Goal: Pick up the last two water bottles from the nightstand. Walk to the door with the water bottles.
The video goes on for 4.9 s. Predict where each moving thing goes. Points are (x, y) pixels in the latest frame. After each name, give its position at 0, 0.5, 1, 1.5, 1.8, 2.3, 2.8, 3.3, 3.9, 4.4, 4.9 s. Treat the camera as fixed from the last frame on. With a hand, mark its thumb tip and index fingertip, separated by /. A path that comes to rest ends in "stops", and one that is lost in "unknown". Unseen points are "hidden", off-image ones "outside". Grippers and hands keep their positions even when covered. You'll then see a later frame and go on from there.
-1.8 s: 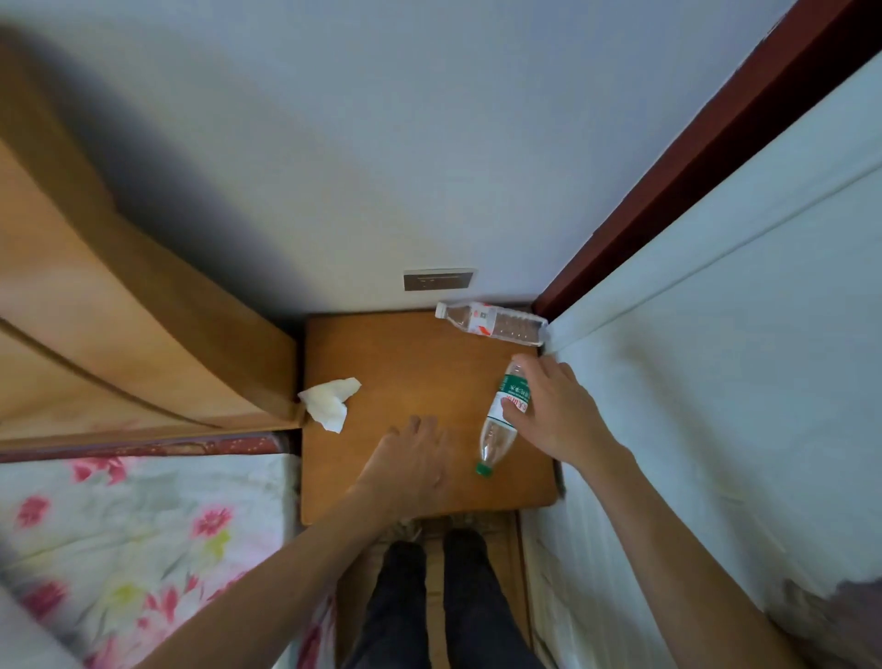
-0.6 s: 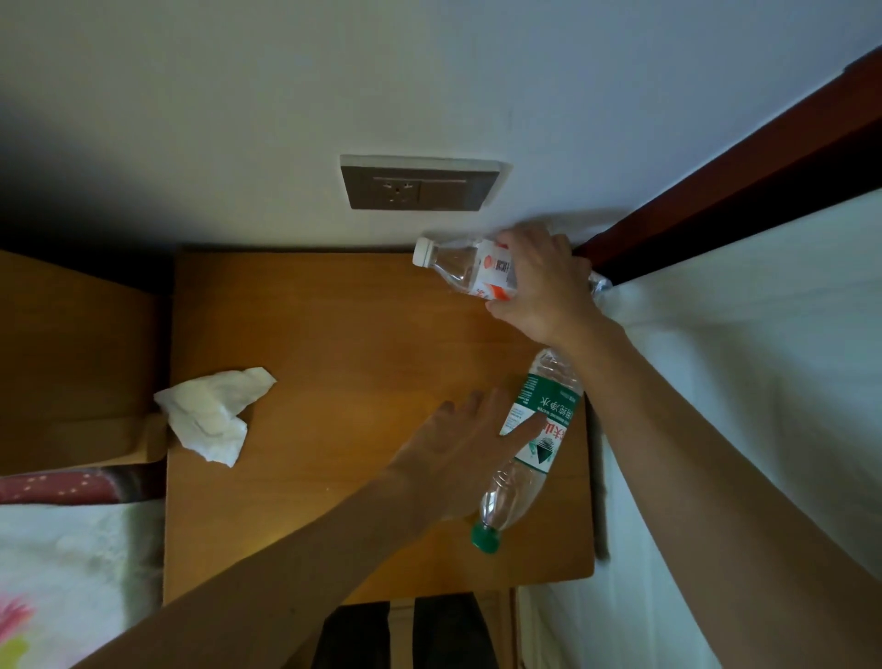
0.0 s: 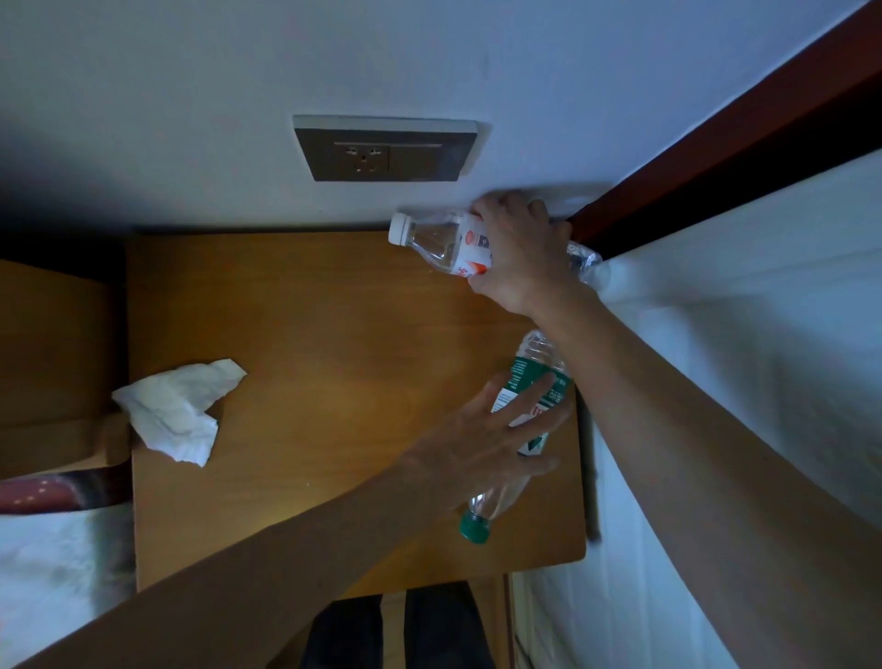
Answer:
green-capped water bottle: (518, 425) (510, 460) (459, 533) (4, 548) hidden hidden hidden hidden hidden hidden hidden
white-capped water bottle with red label: (493, 250) (483, 260) (494, 253) (530, 160) hidden hidden hidden hidden hidden hidden hidden
left hand: (465, 479)/(548, 443) (454, 493)/(527, 466) (465, 634)/(490, 496) outside unknown
right hand: (476, 280)/(481, 209) (468, 291)/(468, 230) (472, 307)/(489, 205) unknown

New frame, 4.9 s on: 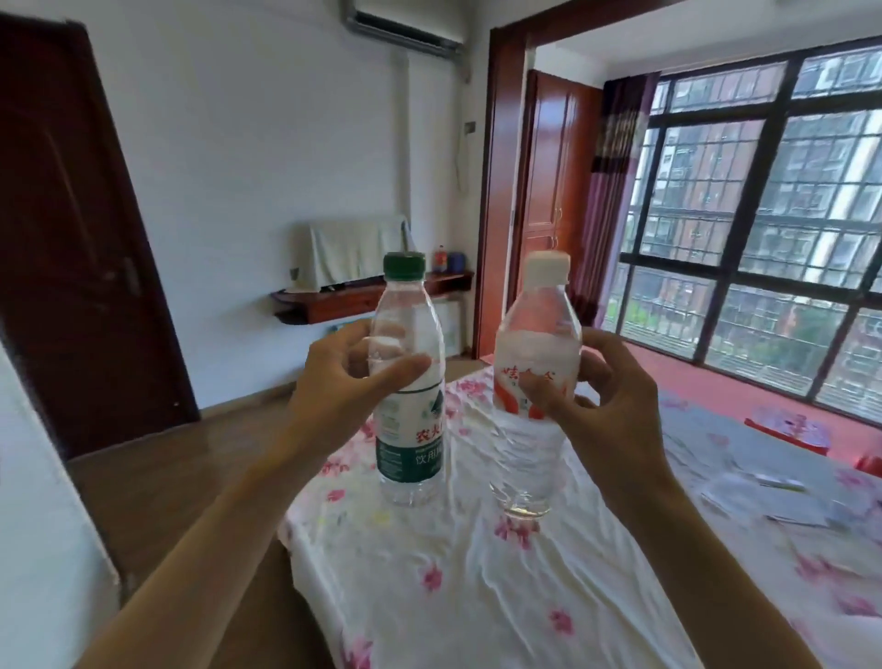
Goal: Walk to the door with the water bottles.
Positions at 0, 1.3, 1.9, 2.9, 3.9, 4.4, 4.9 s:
green-capped water bottle: (408, 386) (137, 347) (79, 333) (110, 286) (105, 258) (109, 250) (93, 251)
white-capped water bottle with red label: (533, 389) (235, 326) (163, 321) (167, 273) (148, 255) (146, 245) (130, 249)
left hand: (424, 360)/(413, 330) (144, 325)/(137, 313) (88, 314)/(78, 308) (117, 272)/(104, 270) (111, 248)/(102, 247) (112, 241)/(104, 239) (97, 244)/(89, 240)
right hand: (524, 381)/(548, 339) (219, 321)/(246, 296) (151, 316)/(171, 293) (159, 269)/(171, 255) (142, 252)/(150, 241) (140, 242)/(146, 233) (126, 247)/(130, 238)

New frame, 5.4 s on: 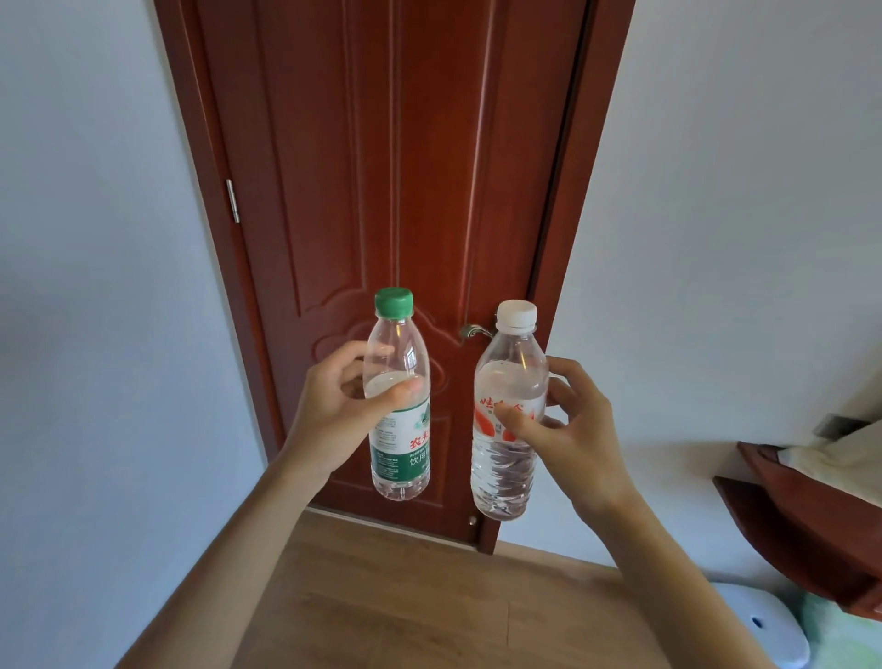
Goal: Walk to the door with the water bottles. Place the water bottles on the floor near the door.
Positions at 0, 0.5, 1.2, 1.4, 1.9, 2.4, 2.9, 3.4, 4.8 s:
green-capped water bottle: (398, 403) (350, 323) (228, 300) (171, 307) outside outside outside outside outside
white-capped water bottle with red label: (509, 415) (426, 324) (299, 278) (251, 287) (91, 293) outside outside outside outside
left hand: (414, 385)/(404, 357) (365, 304)/(347, 292) (230, 286)/(207, 274) (169, 292)/(147, 281) outside outside outside outside outside
right hand: (493, 410)/(521, 368) (417, 321)/(432, 296) (290, 276)/(297, 256) (244, 289)/(245, 264) (87, 300)/(80, 268) outside outside outside outside

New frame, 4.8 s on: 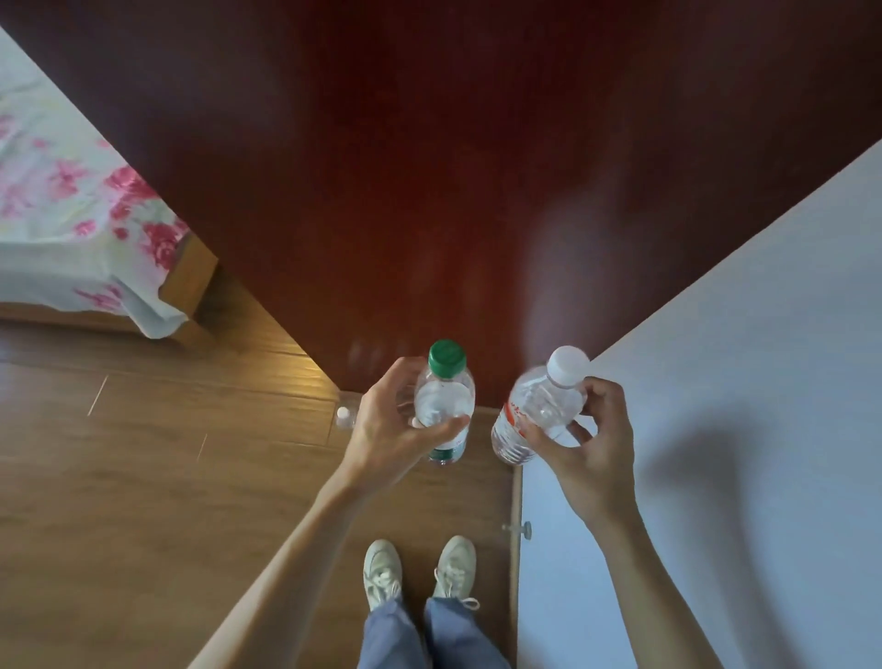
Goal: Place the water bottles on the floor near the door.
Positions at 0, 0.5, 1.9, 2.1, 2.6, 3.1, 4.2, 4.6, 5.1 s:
green-capped water bottle: (444, 407) (436, 470) (444, 437) (446, 435) (443, 431) (451, 425) (446, 427) stops
white-capped water bottle with red label: (537, 408) (499, 485) (471, 437) (469, 432) (472, 431) (473, 429) (469, 431) stops
left hand: (463, 418)/(439, 380) (452, 485)/(435, 447) (455, 436)/(434, 433) (459, 436)/(438, 432) (456, 432)/(433, 428) (462, 431)/(440, 422) (460, 439)/(439, 421) (453, 465)/(440, 442) (417, 515)/(406, 494)
right hand: (517, 429)/(565, 388) (481, 504)/(514, 476) (459, 442)/(479, 437) (456, 435)/(477, 432) (462, 434)/(481, 432) (460, 431)/(481, 430) (454, 437)/(477, 432) (453, 463)/(475, 449) (448, 523)/(458, 497)

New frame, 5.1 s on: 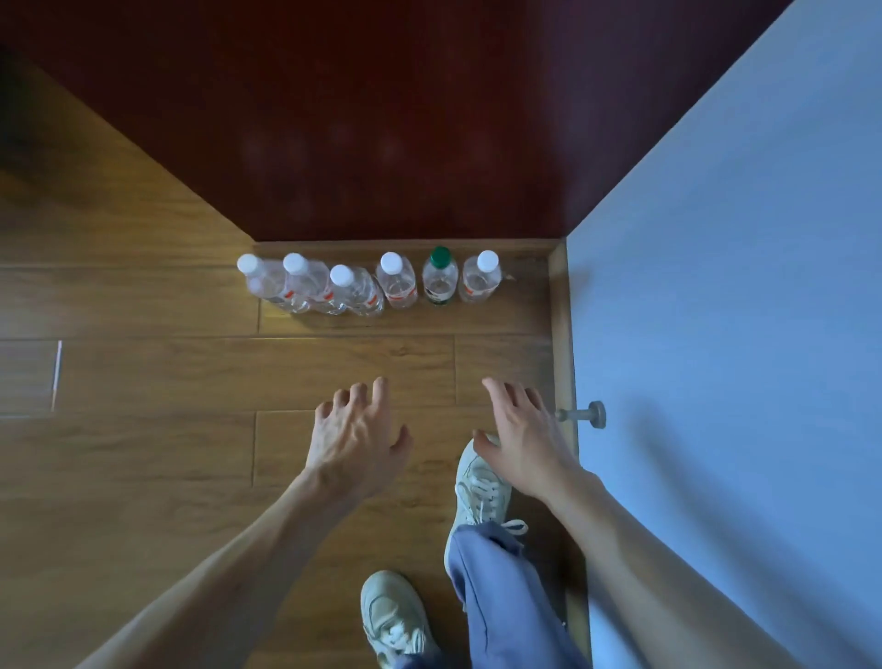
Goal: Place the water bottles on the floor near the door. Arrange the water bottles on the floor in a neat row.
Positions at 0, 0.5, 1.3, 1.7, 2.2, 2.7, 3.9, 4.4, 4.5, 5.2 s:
left hand: (410, 421)/(384, 386) outside/(195, 627) unknown
right hand: (472, 426)/(484, 378) outside/(431, 556) unknown

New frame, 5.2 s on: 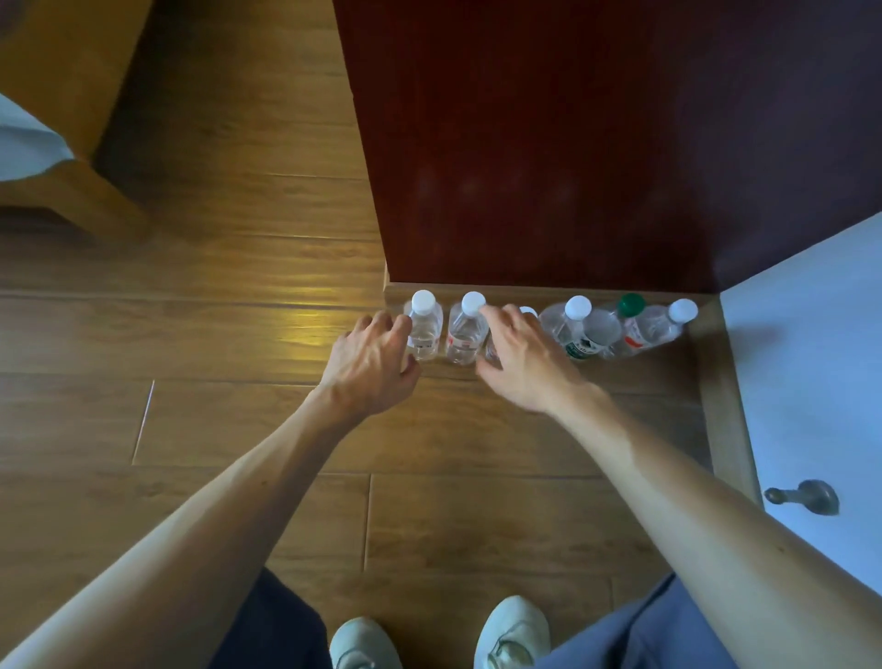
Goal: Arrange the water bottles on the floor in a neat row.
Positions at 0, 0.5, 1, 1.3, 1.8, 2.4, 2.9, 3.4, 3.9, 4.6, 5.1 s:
white-capped water bottle with red label: (423, 326) (423, 326) (423, 326) (424, 332) (423, 333) (417, 326) (419, 311) (415, 310) (417, 309) (410, 302) (409, 303)
white-capped water bottle with red label: (466, 328) (466, 328) (466, 328) (465, 333) (466, 334) (468, 334) (468, 331) (461, 321) (462, 312) (446, 302) (443, 304)
left hand: (411, 357)/(400, 327) (408, 314)/(394, 298) (422, 294)/(411, 268) (443, 307)/(424, 288) (437, 308)/(422, 291) (423, 299)/(422, 280) (396, 292)/(421, 271) (394, 289)/(424, 271) (402, 287)/(428, 271) (398, 283)/(417, 264) (393, 282)/(413, 263)
right hand: (478, 355)/(482, 314) (477, 310)/(478, 272) (476, 310)/(467, 274) (468, 313)/(454, 287) (479, 311)/(464, 303) (468, 313)/(472, 300) (469, 308)/(467, 293) (481, 301)/(457, 284) (486, 286)/(455, 273) (466, 280)/(443, 274) (465, 281)/(442, 275)

